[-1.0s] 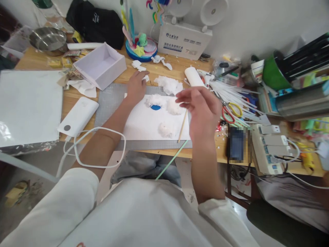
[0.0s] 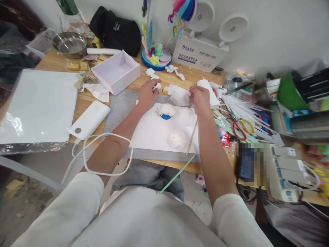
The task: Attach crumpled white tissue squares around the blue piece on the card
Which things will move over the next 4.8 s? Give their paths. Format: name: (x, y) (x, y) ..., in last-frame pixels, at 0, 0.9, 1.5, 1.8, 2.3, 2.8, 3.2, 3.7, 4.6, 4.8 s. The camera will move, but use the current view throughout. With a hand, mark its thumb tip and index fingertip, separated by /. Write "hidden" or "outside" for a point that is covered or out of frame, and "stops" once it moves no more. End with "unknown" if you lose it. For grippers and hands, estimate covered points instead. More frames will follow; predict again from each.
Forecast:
small layered white tissue square: (157, 86) (181, 99) (183, 99) (183, 100) stops
left hand: (156, 90)/(161, 81) (178, 100)/(178, 98) (185, 103)/(184, 96) (183, 104)/(183, 95) (184, 104)/(181, 102) (184, 104)/(182, 102) (186, 105)/(182, 100) (185, 104)/(182, 99) stops

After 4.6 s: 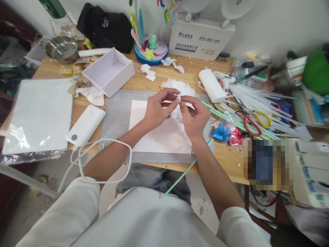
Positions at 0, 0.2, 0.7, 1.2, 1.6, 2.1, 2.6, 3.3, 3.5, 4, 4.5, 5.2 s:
small layered white tissue square: (179, 99) (179, 99) (180, 101) (180, 99) (174, 94) (172, 93) (180, 97) (182, 98) stops
thin white tissue square: hidden hidden hidden (188, 103) (194, 89) (184, 88) hidden hidden hidden hidden hidden hidden
left hand: (181, 101)/(179, 94) (182, 100)/(179, 93) (182, 102)/(180, 96) (178, 101)/(179, 95) (174, 97)/(175, 92) (170, 95)/(172, 90) (174, 100)/(178, 96) (181, 101)/(180, 101) (178, 101)/(178, 103) (181, 103)/(178, 103) (181, 102)/(176, 106) (178, 103)/(178, 102)
right hand: (181, 103)/(180, 100) (181, 103)/(180, 100) (182, 101)/(180, 101) (193, 96)/(192, 99) (199, 85)/(197, 90) (188, 86)/(186, 85) (179, 99)/(185, 87) (181, 100)/(187, 93) (182, 100)/(188, 93) (182, 100)/(186, 96) (184, 100)/(188, 95) (182, 100)/(187, 97)

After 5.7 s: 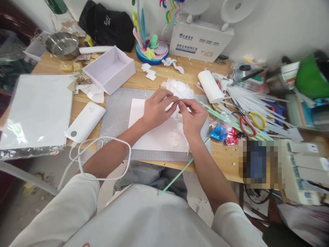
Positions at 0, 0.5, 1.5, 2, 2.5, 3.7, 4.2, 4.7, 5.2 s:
small layered white tissue square: (178, 102) (178, 102) (179, 102) (177, 101) (168, 92) (168, 89) (173, 94) (177, 96) (177, 98)
thin white tissue square: hidden hidden hidden hidden (186, 100) (180, 87) hidden hidden hidden
left hand: (176, 102)/(178, 100) (176, 104)/(180, 99) (177, 103)/(179, 104) (175, 100)/(176, 103) (165, 90)/(167, 93) (163, 92)/(168, 89) (170, 97)/(171, 89) (175, 98)/(177, 97) (175, 99)/(177, 99)
right hand: (179, 102)/(178, 102) (179, 102)/(178, 100) (179, 101)/(178, 103) (180, 102)/(179, 104) (190, 96)/(191, 98) (182, 88)/(185, 86) (175, 98)/(174, 95) (177, 100)/(176, 97) (178, 100)/(176, 97)

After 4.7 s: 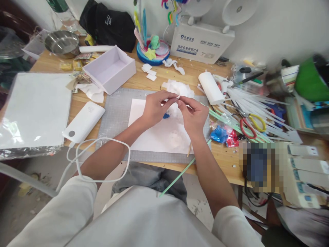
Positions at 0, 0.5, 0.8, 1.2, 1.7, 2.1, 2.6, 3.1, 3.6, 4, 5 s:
small layered white tissue square: (178, 97) (178, 99) (178, 99) (178, 100) (177, 99) (178, 100) (179, 100) (176, 100) (169, 91) (176, 103) (180, 100)
thin white tissue square: hidden hidden hidden hidden hidden hidden hidden (184, 101) (192, 100) (187, 103) hidden
left hand: (176, 100)/(178, 98) (176, 100)/(178, 100) (176, 99)/(178, 100) (175, 100)/(177, 100) (175, 100)/(177, 99) (176, 101)/(178, 100) (178, 102)/(179, 101) (177, 99)/(175, 100) (167, 90)/(164, 94) (174, 97)/(176, 103) (180, 102)/(180, 100)
right hand: (178, 101)/(177, 98) (179, 101)/(177, 98) (179, 102)/(177, 99) (180, 102)/(177, 101) (178, 102)/(178, 101) (179, 102)/(178, 103) (179, 103)/(179, 103) (186, 102)/(188, 103) (197, 103)/(198, 105) (189, 104)/(192, 104) (184, 102)/(181, 102)

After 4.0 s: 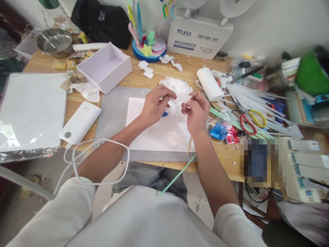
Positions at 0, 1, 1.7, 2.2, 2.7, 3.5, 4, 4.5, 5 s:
small layered white tissue square: (173, 101) (178, 97) (178, 99) (177, 97) (178, 97) (169, 93) (179, 99) stops
left hand: (171, 94)/(174, 100) (178, 99)/(178, 97) (174, 99)/(176, 98) (178, 99)/(178, 95) (178, 102)/(176, 92) (169, 95)/(163, 95) (175, 100)/(178, 100) stops
right hand: (187, 101)/(190, 101) (181, 99)/(179, 99) (179, 101)/(179, 103) (183, 100)/(180, 99) (186, 101)/(183, 100) (186, 99)/(187, 100) (183, 100)/(181, 101) (179, 101)/(177, 99) (177, 99)/(177, 98)

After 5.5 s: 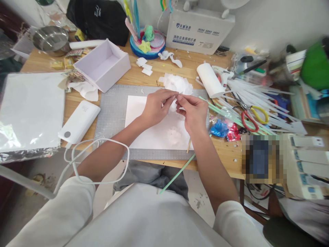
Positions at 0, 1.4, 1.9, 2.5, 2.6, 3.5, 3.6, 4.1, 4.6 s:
small layered white tissue square: (176, 96) (177, 96) (178, 96) (170, 92) (168, 90) (155, 81) (156, 81) (167, 90) (156, 92)
thin white tissue square: hidden hidden hidden (173, 102) (175, 100) (181, 84) (182, 84) hidden hidden
left hand: (175, 97)/(180, 96) (177, 95)/(178, 100) (179, 96)/(178, 99) (172, 88)/(171, 95) (170, 85)/(168, 93) (157, 76)/(157, 84) (157, 77)/(158, 85) (166, 84)/(166, 91) (149, 70)/(158, 74)
right hand: (177, 96)/(176, 96) (176, 97)/(175, 98) (176, 97)/(175, 99) (179, 99)/(180, 99) (182, 98)/(184, 98) (182, 83)/(185, 83) (185, 83)/(187, 84) (165, 88)/(169, 78) (181, 76)/(184, 69)

